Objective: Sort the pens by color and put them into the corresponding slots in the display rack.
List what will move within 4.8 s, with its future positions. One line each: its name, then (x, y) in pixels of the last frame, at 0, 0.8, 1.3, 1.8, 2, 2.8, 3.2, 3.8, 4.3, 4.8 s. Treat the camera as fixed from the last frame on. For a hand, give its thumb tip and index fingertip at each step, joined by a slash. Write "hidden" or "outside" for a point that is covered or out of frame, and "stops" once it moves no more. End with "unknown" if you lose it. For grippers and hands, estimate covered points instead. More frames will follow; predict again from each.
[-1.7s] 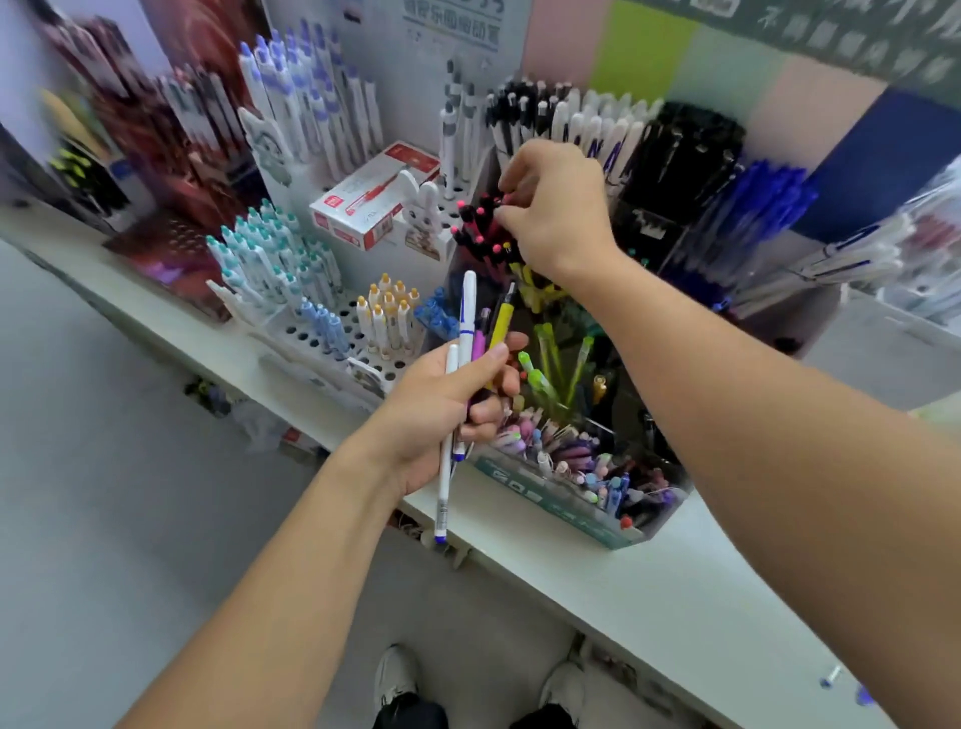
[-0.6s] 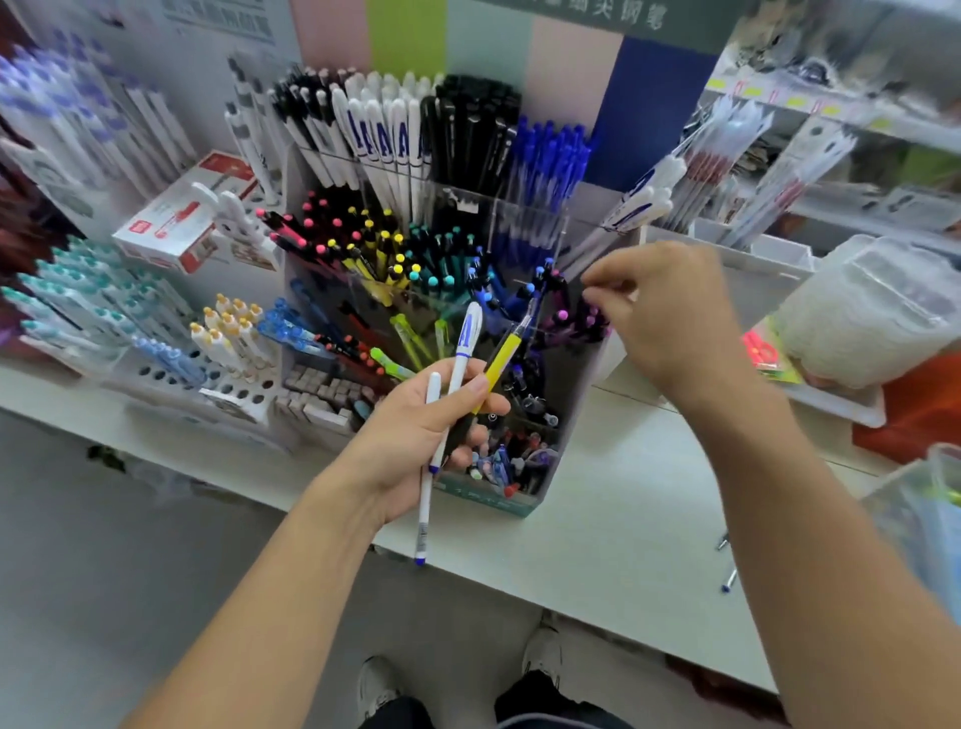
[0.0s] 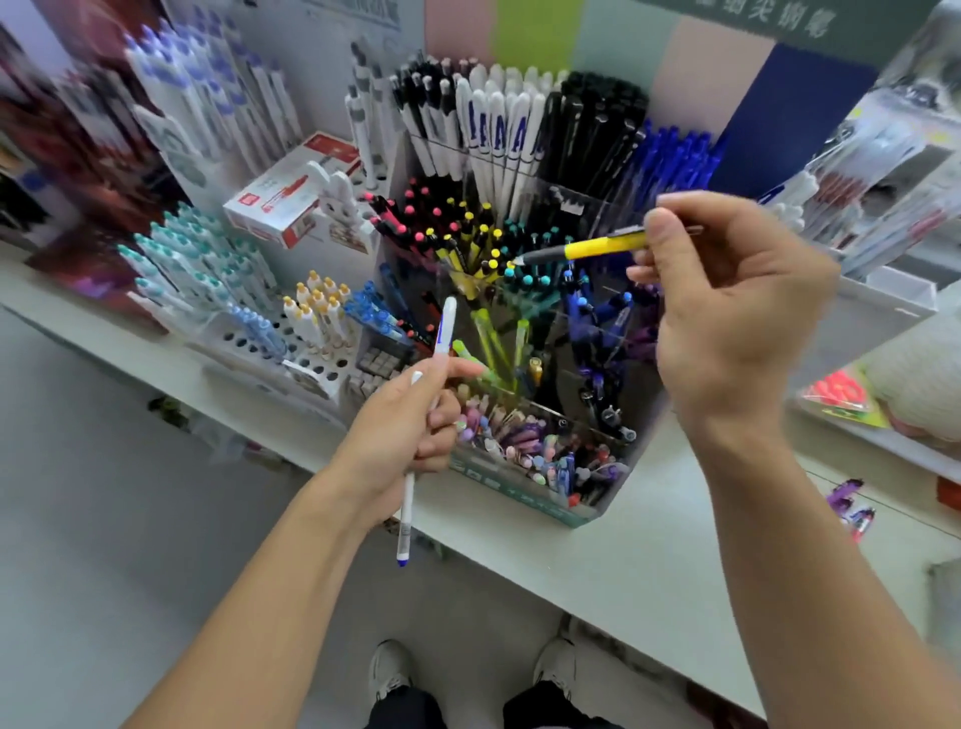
yellow pen with black grip: (604, 245) (468, 254) hidden hidden hidden hidden hidden hidden hidden hidden
pair of white pens with blue markings: (425, 413) (407, 375) (573, 301) (731, 260) (737, 243) (779, 227) hidden hidden hidden hidden
pink pen with black grip: hidden hidden hidden hidden (800, 565) (800, 565) (800, 565) (800, 565) (785, 542) (768, 515)
pink pen with black grip: hidden hidden hidden hidden hidden (836, 533) (836, 533) (836, 533) (840, 511) (775, 425)
purple pen with black grip: hidden hidden hidden hidden hidden (836, 500) (836, 500) (868, 493) (881, 501) (797, 425)
pair of white pens with blue markings: hidden hidden hidden (803, 598) (803, 598) (803, 598) (803, 598) (859, 537) (867, 517) (787, 483)
blue retractable pen: hidden hidden hidden (817, 612) (817, 612) (817, 612) (817, 612) (817, 612) (801, 577) (783, 536)
left hand: (447, 358)/(481, 373) (447, 318)/(418, 370) (616, 369)/(584, 251) (705, 308)/(675, 342) (734, 280)/(686, 308) (855, 385)/(837, 384) (840, 541)/(793, 488) (876, 556)/(838, 498) (858, 519)/(843, 499) (803, 473)/(805, 471)
right hand: (662, 213)/(659, 204) (453, 221)/(472, 231) (575, 294)/(578, 321) (765, 225)/(764, 209) (808, 172)/(766, 236) outside (805, 606)/(860, 635) (880, 594)/(885, 588) (868, 605)/(869, 600) (859, 537)/(796, 524)

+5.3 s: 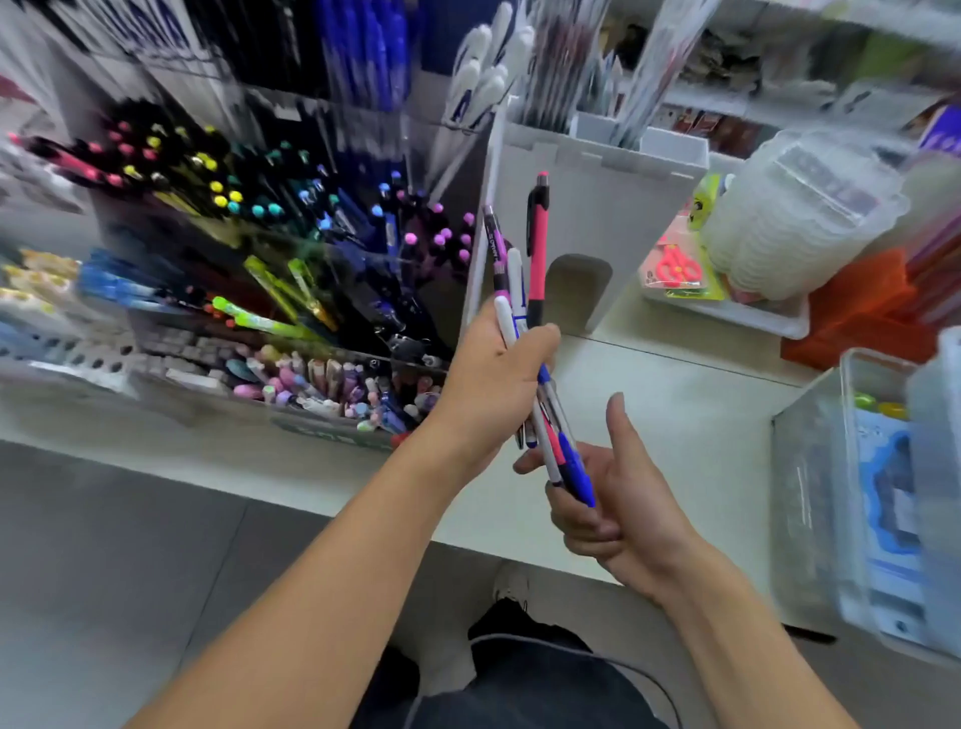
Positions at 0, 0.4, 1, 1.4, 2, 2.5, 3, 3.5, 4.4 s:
pink pen with black grip: (553, 442) (416, 354) (316, 188) (389, 117) (212, 226) outside (32, 77) (60, 151) hidden
pink pen with black grip: (538, 263) (223, 193) (353, 270) (433, 227) (315, 212) (88, 17) (107, 116) (127, 167) hidden
purple pen with black grip: (497, 268) (145, 210) (241, 258) (244, 209) (118, 221) (15, 241) (50, 256) (70, 261) (95, 250)
purple pen with black grip: hidden hidden (214, 319) (209, 265) (96, 281) outside (6, 303) (11, 298) (11, 293)
pair of white pens with blue markings: (518, 353) (204, 309) (213, 391) (217, 355) (120, 355) (15, 366) (25, 368) (23, 361) (48, 352)
blue retractable pen: (562, 436) (312, 359) (236, 503) (253, 456) (180, 457) (100, 458) (105, 443) (101, 436) (132, 422)
left hand: (549, 335)/(532, 344) (250, 263)/(235, 272) (282, 347)/(274, 360) (291, 300)/(307, 305) (186, 302)/(185, 301) (66, 312)/(104, 294) (73, 309)/(94, 296) (64, 295)/(107, 297) (107, 284)/(87, 299)
right hand: (609, 393)/(520, 473) (429, 348)/(418, 403) (299, 202)/(292, 233) (385, 126)/(357, 177) (151, 216)/(201, 247) outside (1, 42)/(16, 52) (6, 92)/(44, 95) (108, 134)/(95, 120)

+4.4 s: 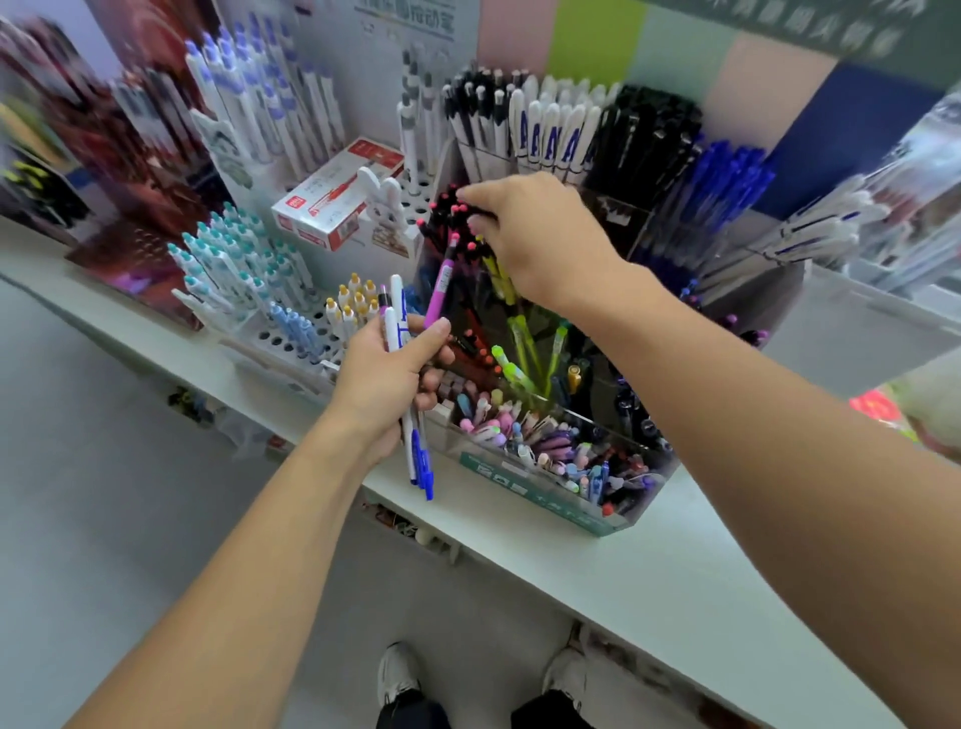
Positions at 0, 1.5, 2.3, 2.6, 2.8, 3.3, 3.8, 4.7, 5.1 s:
purple pen with black grip: (440, 293) (757, 396) (799, 267) (778, 315) (833, 285) (737, 321) hidden hidden hidden
purple pen with black grip: (384, 316) (662, 371) (767, 261) (737, 299) (790, 277) (713, 309) hidden hidden hidden
pair of white pens with blue markings: (401, 368) (601, 431) (603, 416) (608, 412) (607, 404) (616, 402) (672, 407) (794, 308) outside
blue retractable pen: (419, 436) (507, 492) (561, 477) (587, 447) (582, 440) (603, 442) (596, 477) (609, 429) (662, 360)
left hand: (444, 323)/(428, 331) (637, 451)/(613, 440) (631, 361)/(642, 373) (620, 369)/(646, 358) (618, 363)/(641, 355) (636, 351)/(656, 351) (708, 404)/(688, 409) (741, 357)/(708, 350) (677, 343)/(729, 304)
right hand: (487, 213)/(470, 199) (736, 336)/(730, 342) (838, 187)/(838, 197) (788, 281)/(789, 286) (874, 253)/(863, 252) (736, 277)/(725, 286) (703, 303)/(700, 327) (774, 281)/(766, 286) outside

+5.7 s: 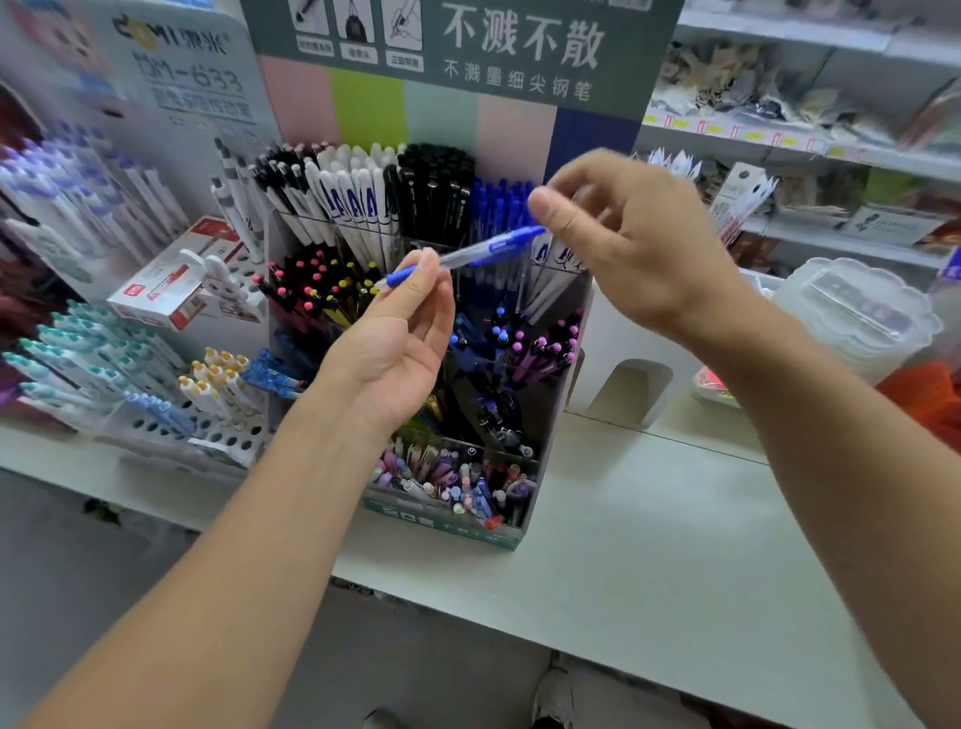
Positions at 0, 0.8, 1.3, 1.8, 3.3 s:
blue retractable pen: (463, 256) (490, 187) (504, 182) (507, 187) (476, 217)
left hand: (437, 260)/(432, 259) (484, 257)/(476, 206) (484, 231)/(482, 226) (481, 257)/(472, 244) (433, 275)/(441, 237)
right hand: (535, 197)/(543, 212) (473, 146)/(498, 152) (489, 164)/(512, 139) (482, 184)/(511, 180) (476, 201)/(473, 166)

